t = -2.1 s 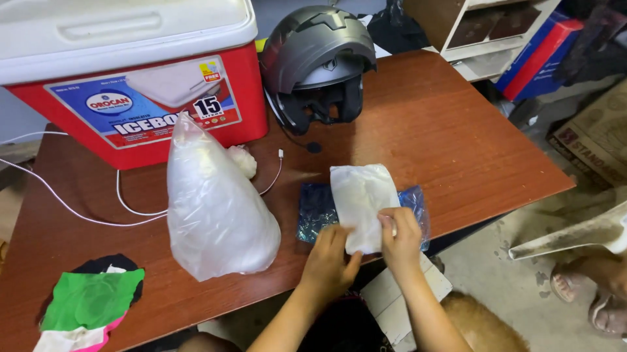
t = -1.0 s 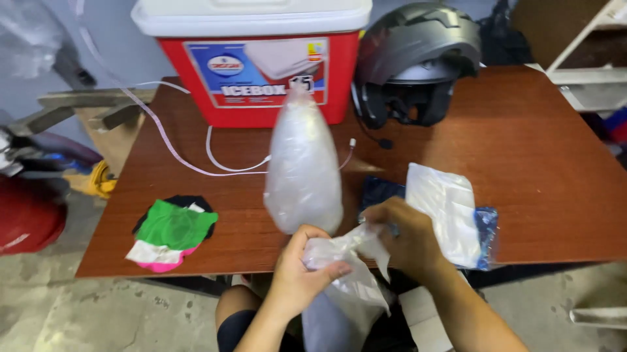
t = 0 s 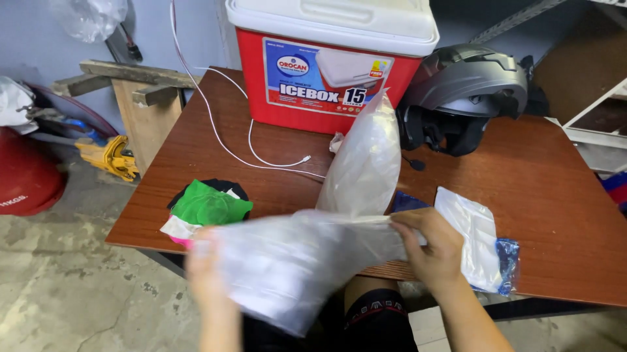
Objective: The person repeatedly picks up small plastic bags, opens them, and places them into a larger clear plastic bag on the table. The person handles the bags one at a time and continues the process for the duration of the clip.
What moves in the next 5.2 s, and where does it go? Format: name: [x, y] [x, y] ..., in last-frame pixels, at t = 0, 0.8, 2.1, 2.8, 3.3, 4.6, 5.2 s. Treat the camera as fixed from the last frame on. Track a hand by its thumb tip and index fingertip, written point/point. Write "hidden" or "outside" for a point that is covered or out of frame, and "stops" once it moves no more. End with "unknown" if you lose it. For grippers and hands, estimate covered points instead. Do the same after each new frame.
large cone-shaped clear plastic bag bundle: [364, 161] [364, 161] [364, 161] [350, 173] [377, 175] stops
bunch of small clear plastic bags: [289, 266] [378, 293] [343, 263] [322, 278] [263, 267] [323, 334] [339, 306]
left hand: [232, 243]/[229, 241] [382, 286]/[383, 278] [315, 185]/[319, 180] [296, 205]/[299, 209] [242, 266]/[243, 262] [332, 303]/[324, 294] [332, 253]/[332, 237]
right hand: [396, 224]/[394, 221] [409, 269]/[410, 272] [384, 194]/[383, 190] [369, 223]/[381, 199] [376, 253]/[372, 241] [355, 310]/[360, 304] [343, 244]/[345, 201]

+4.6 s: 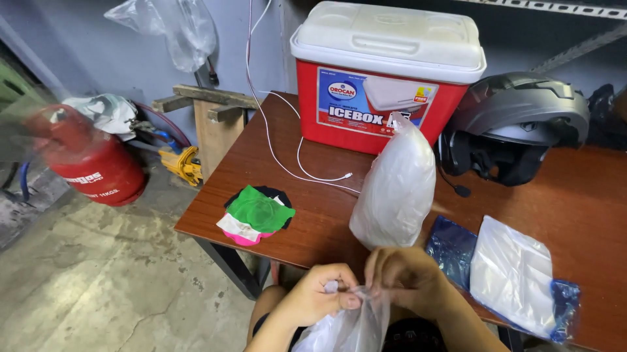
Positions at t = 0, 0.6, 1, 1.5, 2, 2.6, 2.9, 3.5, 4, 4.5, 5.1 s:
bunch of small clear plastic bags: [348, 323] [364, 297] [350, 290] [362, 256] [349, 302] [360, 297] [359, 296] [350, 298] [232, 285] [373, 307] [351, 287]
left hand: [360, 303]/[353, 294] [363, 250]/[363, 235] [332, 245]/[337, 246] [339, 206]/[357, 184] [365, 229]/[358, 213] [340, 245]/[365, 233] [344, 267]/[346, 265] [333, 264]/[327, 276] [205, 246]/[206, 243] [392, 284]/[400, 273] [328, 246]/[336, 244]
right hand: [377, 296]/[382, 292] [373, 243]/[377, 203] [408, 238]/[404, 208] [487, 205]/[486, 188] [409, 247]/[425, 212] [359, 288]/[364, 259] [383, 271]/[382, 282] [390, 275]/[397, 267] [426, 253]/[423, 239] [404, 285]/[409, 283] [464, 267]/[452, 268]

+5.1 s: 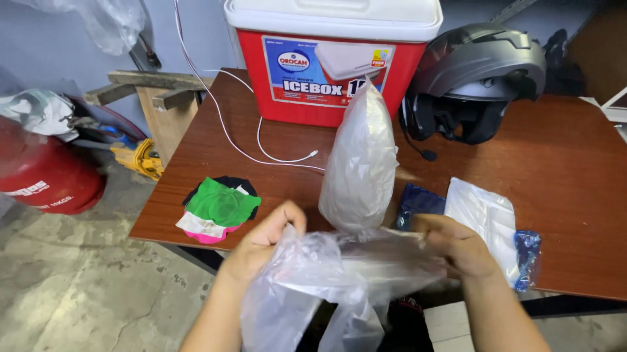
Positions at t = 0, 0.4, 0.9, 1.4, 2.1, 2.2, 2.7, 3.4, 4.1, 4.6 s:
bunch of small clear plastic bags: [318, 282] [339, 190] [340, 266] [325, 262] [305, 298] [313, 291] [334, 309] [314, 298] [345, 297] [346, 303]
left hand: [286, 244]/[298, 237] [318, 204]/[330, 206] [328, 192]/[326, 180] [288, 213]/[286, 207] [280, 269]/[277, 241] [278, 263]/[274, 229] [333, 286]/[323, 267] [294, 255]/[292, 248] [336, 254]/[342, 256] [321, 288]/[326, 280]
right hand: [432, 243]/[421, 243] [419, 130]/[406, 86] [378, 225]/[399, 184] [382, 223]/[401, 189] [319, 285]/[309, 253] [331, 268]/[329, 254] [346, 282]/[330, 262] [344, 264]/[350, 254] [369, 246]/[361, 236] [415, 236]/[400, 221]

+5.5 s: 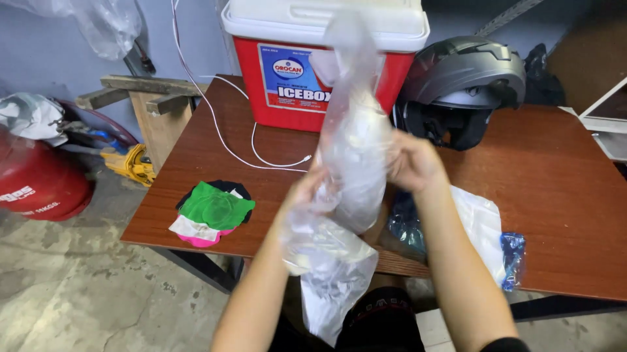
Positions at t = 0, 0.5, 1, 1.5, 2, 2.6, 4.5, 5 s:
large cone-shaped clear plastic bag bundle: [357, 164] [355, 177] [359, 171] stops
bunch of small clear plastic bags: [328, 249] [331, 287] [335, 258] [308, 259] [305, 286] [317, 283] [301, 270] [297, 289]
left hand: [328, 173]/[332, 176] [329, 218]/[316, 197] [316, 240]/[307, 211] [305, 240]/[294, 256] [291, 252]/[313, 242] [300, 244]/[306, 229] [308, 274]/[314, 263] [306, 292]/[326, 275]
right hand: [388, 148]/[395, 150] [361, 236]/[389, 194] [347, 264]/[353, 227] [360, 242]/[363, 225] [351, 249]/[355, 223] [369, 236]/[376, 205] unknown

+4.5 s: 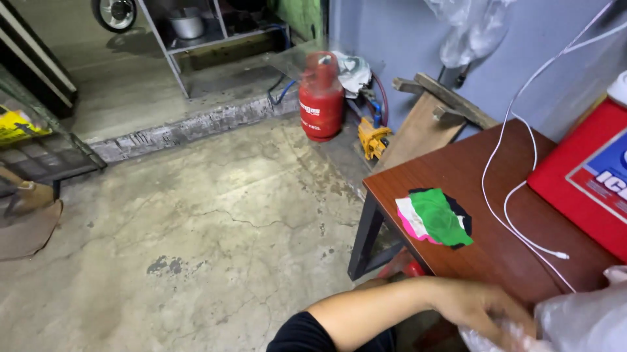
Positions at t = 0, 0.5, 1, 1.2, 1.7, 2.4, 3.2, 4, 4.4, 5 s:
large cone-shaped clear plastic bag bundle: [588, 318] [588, 318] outside outside [624, 330] outside stops
bunch of small clear plastic bags: [505, 337] [477, 345] [572, 310] [540, 327] [519, 342] outside outside outside outside outside
left hand: [514, 349]/[523, 348] outside [597, 285]/[610, 287] [544, 321]/[559, 310] [511, 318]/[526, 294] [522, 317]/[524, 305] [535, 322]/[538, 290] [524, 344]/[523, 335] [495, 291]/[516, 289] [513, 320]/[531, 307]

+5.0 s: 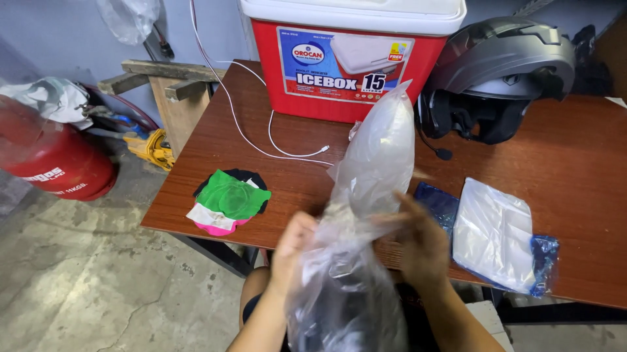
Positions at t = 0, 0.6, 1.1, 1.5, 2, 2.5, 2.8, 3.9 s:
large cone-shaped clear plastic bag bundle: [377, 156] [377, 156] [374, 170] [374, 163] stops
bunch of small clear plastic bags: [343, 286] [385, 130] [373, 162] hidden hidden hidden hidden hidden
small clear plastic bag: hidden hidden hidden [495, 228] [485, 232] [423, 249] [377, 289] [333, 277]
left hand: [313, 247]/[315, 227] [329, 153]/[348, 120] [346, 227]/[332, 192] [344, 247]/[348, 236] [468, 236]/[471, 225] [398, 254]/[400, 260] [352, 269]/[341, 283] [330, 290]/[323, 283]
right hand: [400, 224]/[400, 196] [423, 140]/[412, 99] [378, 239]/[402, 200] [491, 258]/[500, 239] [480, 238]/[484, 224] [474, 257]/[481, 231] [396, 253]/[399, 254] [360, 254]/[364, 251]

